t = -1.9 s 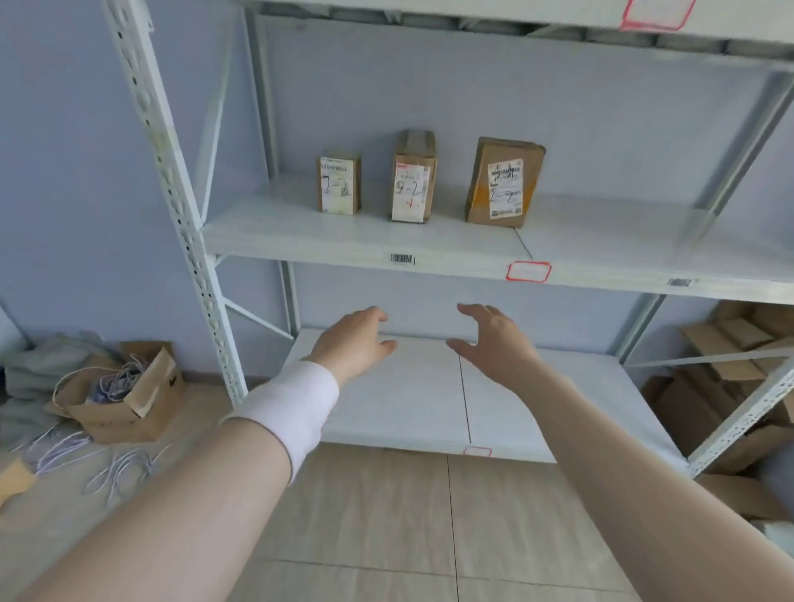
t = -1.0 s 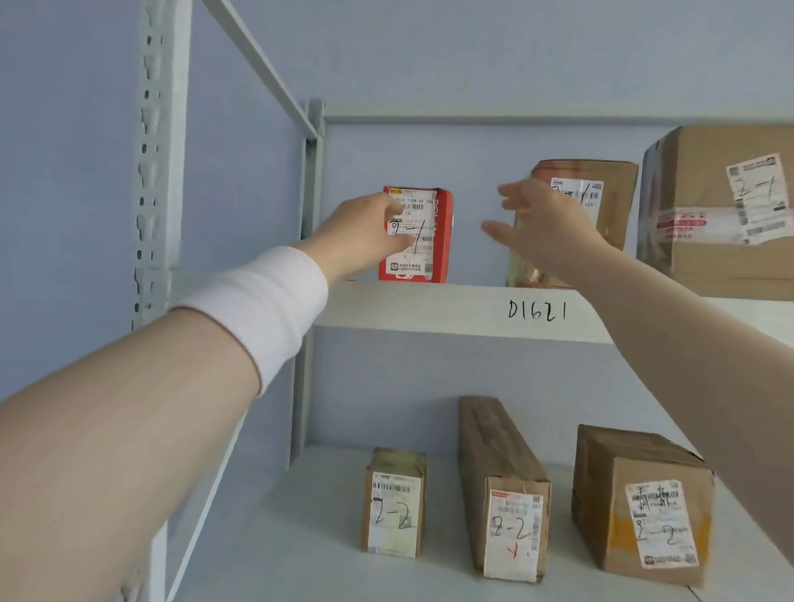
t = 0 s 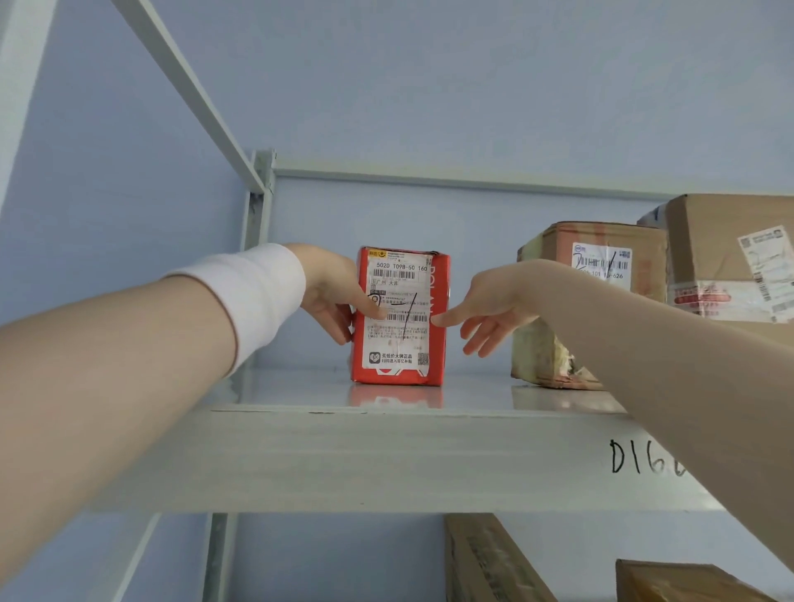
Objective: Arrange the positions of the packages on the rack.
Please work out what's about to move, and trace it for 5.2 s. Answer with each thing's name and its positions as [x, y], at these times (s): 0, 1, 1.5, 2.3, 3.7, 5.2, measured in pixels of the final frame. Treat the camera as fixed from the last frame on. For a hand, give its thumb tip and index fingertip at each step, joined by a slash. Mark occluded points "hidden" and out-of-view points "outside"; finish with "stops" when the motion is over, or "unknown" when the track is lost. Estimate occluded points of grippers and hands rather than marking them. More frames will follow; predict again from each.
small red box: [401, 317] [391, 319] [408, 300] stops
large cardboard box with red-and-white tape: [734, 273] [734, 273] [734, 273] [734, 273] [734, 273] [769, 300]
left hand: [383, 320]/[380, 311] [371, 329]/[361, 317] [428, 219]/[387, 200] [599, 321]/[552, 300] [601, 248]/[546, 236] [695, 338]/[661, 320]
right hand: [431, 329]/[452, 320] [412, 336]/[424, 334] [526, 251]/[539, 255] [645, 339]/[642, 325] [694, 311]/[684, 303] outside/[785, 337]

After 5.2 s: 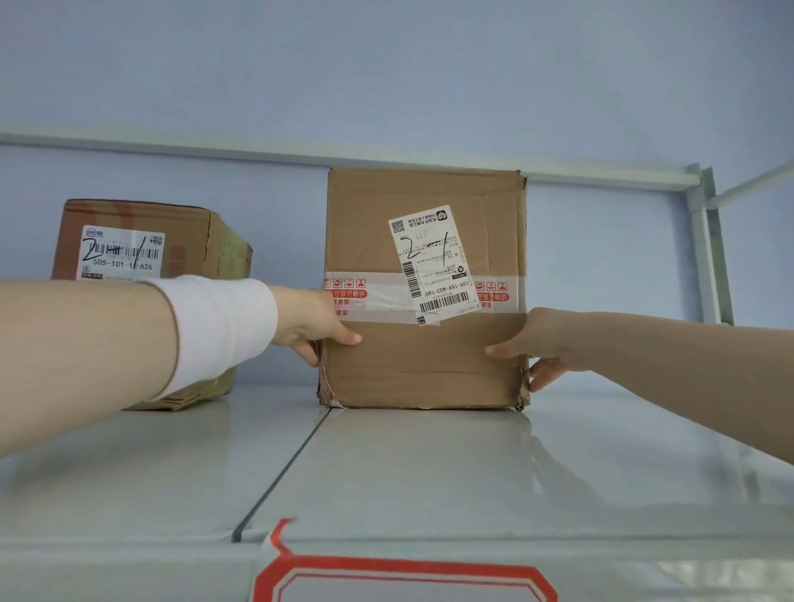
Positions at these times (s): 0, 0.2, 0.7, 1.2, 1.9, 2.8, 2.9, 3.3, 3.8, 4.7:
left hand: [362, 339]/[355, 316] [363, 341]/[354, 319] [373, 325]/[330, 294] [370, 304]/[322, 260] unknown
right hand: [484, 358]/[505, 338] [481, 356]/[505, 340] [509, 335]/[546, 324] [494, 337]/[501, 296] unknown

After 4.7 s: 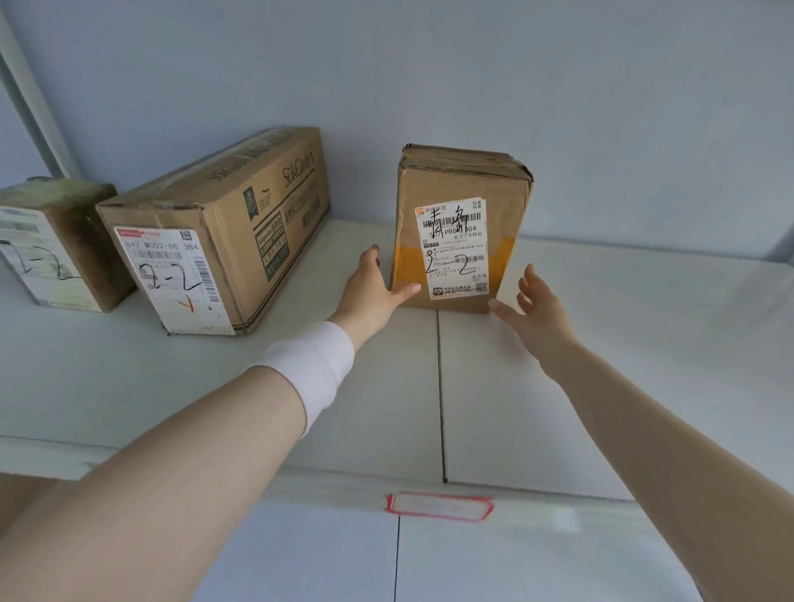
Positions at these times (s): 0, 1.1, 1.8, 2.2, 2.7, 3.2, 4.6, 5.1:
cardboard box with yellow tape: [459, 230] [459, 230] [459, 230] [459, 230] [459, 230] [459, 230] [465, 254] [505, 261]
long narrow cardboard box: [217, 231] [217, 231] [246, 233] [236, 232] [230, 229] stops
left hand: [418, 284]/[371, 242] [180, 378]/[137, 317] [217, 298]/[200, 242] [210, 296]/[198, 246] [179, 244]/[83, 165] [403, 290]/[355, 238] [385, 312]/[352, 259] [68, 266]/[51, 200]
right hand: [486, 299]/[528, 265] [289, 391]/[353, 332] [237, 303]/[274, 266] [226, 299]/[271, 259] [286, 307]/[327, 255] [479, 284]/[514, 275] [486, 301]/[535, 275] [185, 279]/[260, 248]

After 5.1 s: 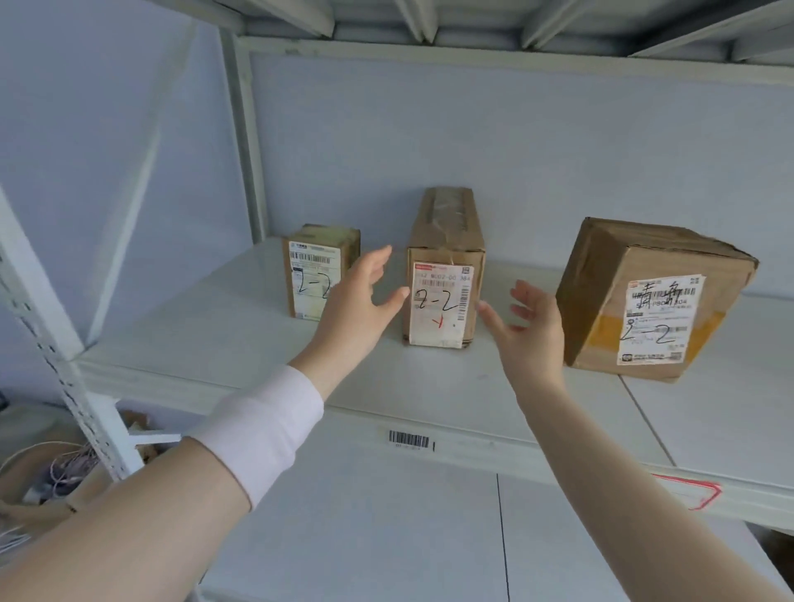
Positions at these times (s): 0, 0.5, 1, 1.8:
long narrow cardboard box: [444, 269] [448, 272] [446, 270] [421, 261]
left hand: [406, 289]/[390, 245] [438, 315]/[413, 280] [429, 312]/[409, 275] [307, 289]/[291, 252]
right hand: [479, 301]/[516, 282] [450, 315]/[478, 292] [449, 314]/[478, 294] [327, 286]/[377, 266]

